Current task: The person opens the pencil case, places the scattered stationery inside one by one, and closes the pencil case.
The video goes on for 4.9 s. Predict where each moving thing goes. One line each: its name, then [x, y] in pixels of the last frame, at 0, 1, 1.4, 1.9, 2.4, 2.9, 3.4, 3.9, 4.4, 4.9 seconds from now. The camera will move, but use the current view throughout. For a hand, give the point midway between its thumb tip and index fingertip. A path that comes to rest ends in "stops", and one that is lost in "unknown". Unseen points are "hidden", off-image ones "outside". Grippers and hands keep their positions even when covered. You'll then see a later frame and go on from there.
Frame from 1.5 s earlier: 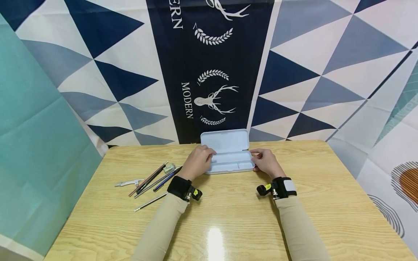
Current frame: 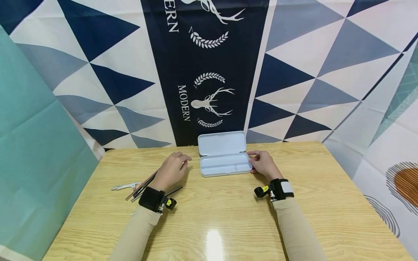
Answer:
left hand: [196, 161] [185, 158] [183, 158] [177, 161] [176, 165] [175, 168] [173, 170] stops

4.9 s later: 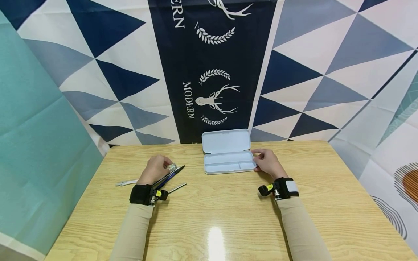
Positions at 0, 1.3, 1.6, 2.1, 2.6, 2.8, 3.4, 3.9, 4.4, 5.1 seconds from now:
small eraser in a green-yellow sleeve: [171, 167] [172, 156] [174, 156] [176, 151] [182, 149] [183, 148] [188, 146] [200, 151] [209, 154] [223, 156]
left hand: [177, 169] [177, 156] [179, 157] [181, 151] [186, 151] [187, 149] [192, 147] [206, 151] [216, 154] [229, 156]

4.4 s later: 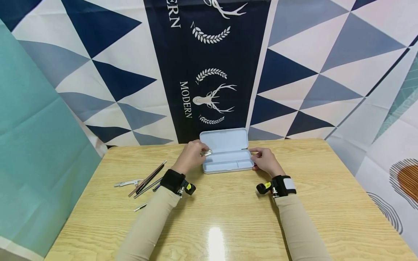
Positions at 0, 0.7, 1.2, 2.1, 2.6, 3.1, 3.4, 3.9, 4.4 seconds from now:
small eraser in a green-yellow sleeve: [207, 153] [221, 155] [228, 157] [240, 159] [242, 159] [245, 162] stops
left hand: [213, 153] [227, 155] [234, 157] [246, 159] [249, 159] [251, 161] [251, 163] stops

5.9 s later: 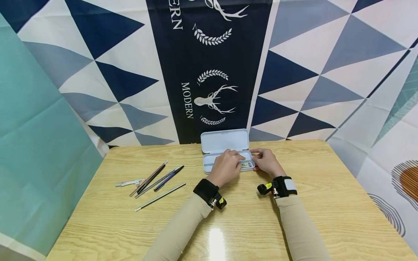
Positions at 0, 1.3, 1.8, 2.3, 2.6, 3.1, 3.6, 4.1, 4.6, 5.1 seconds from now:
left hand: [249, 161] [225, 164] [216, 167] [205, 169] [199, 170] [194, 165] [182, 166] [174, 171] [168, 175] [169, 177]

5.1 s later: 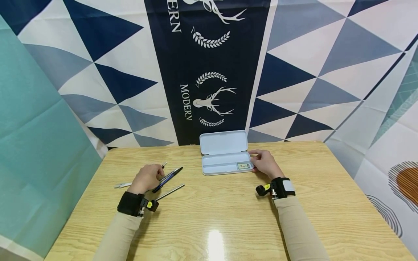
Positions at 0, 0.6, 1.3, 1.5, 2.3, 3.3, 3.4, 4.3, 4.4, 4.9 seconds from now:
slim silver-gray pen: [157, 183] [157, 183] [156, 182] [156, 182] [157, 178] [162, 166] [163, 166] [172, 164] [174, 163] [181, 162]
left hand: [168, 178] [167, 180] [166, 181] [166, 181] [167, 176] [170, 166] [170, 165] [181, 163] [183, 163] [190, 160]

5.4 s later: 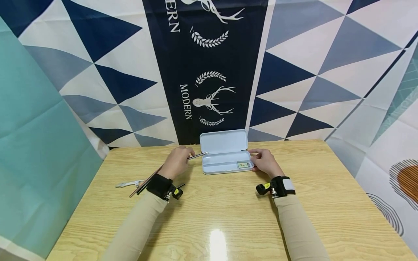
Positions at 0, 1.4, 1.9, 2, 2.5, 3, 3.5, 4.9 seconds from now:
slim silver-gray pen: [187, 159] [203, 156] [211, 156] [212, 156] [218, 155] [222, 155] [225, 156] [225, 160]
left hand: [197, 158] [215, 156] [221, 155] [222, 155] [228, 155] [232, 154] [234, 156] [235, 158]

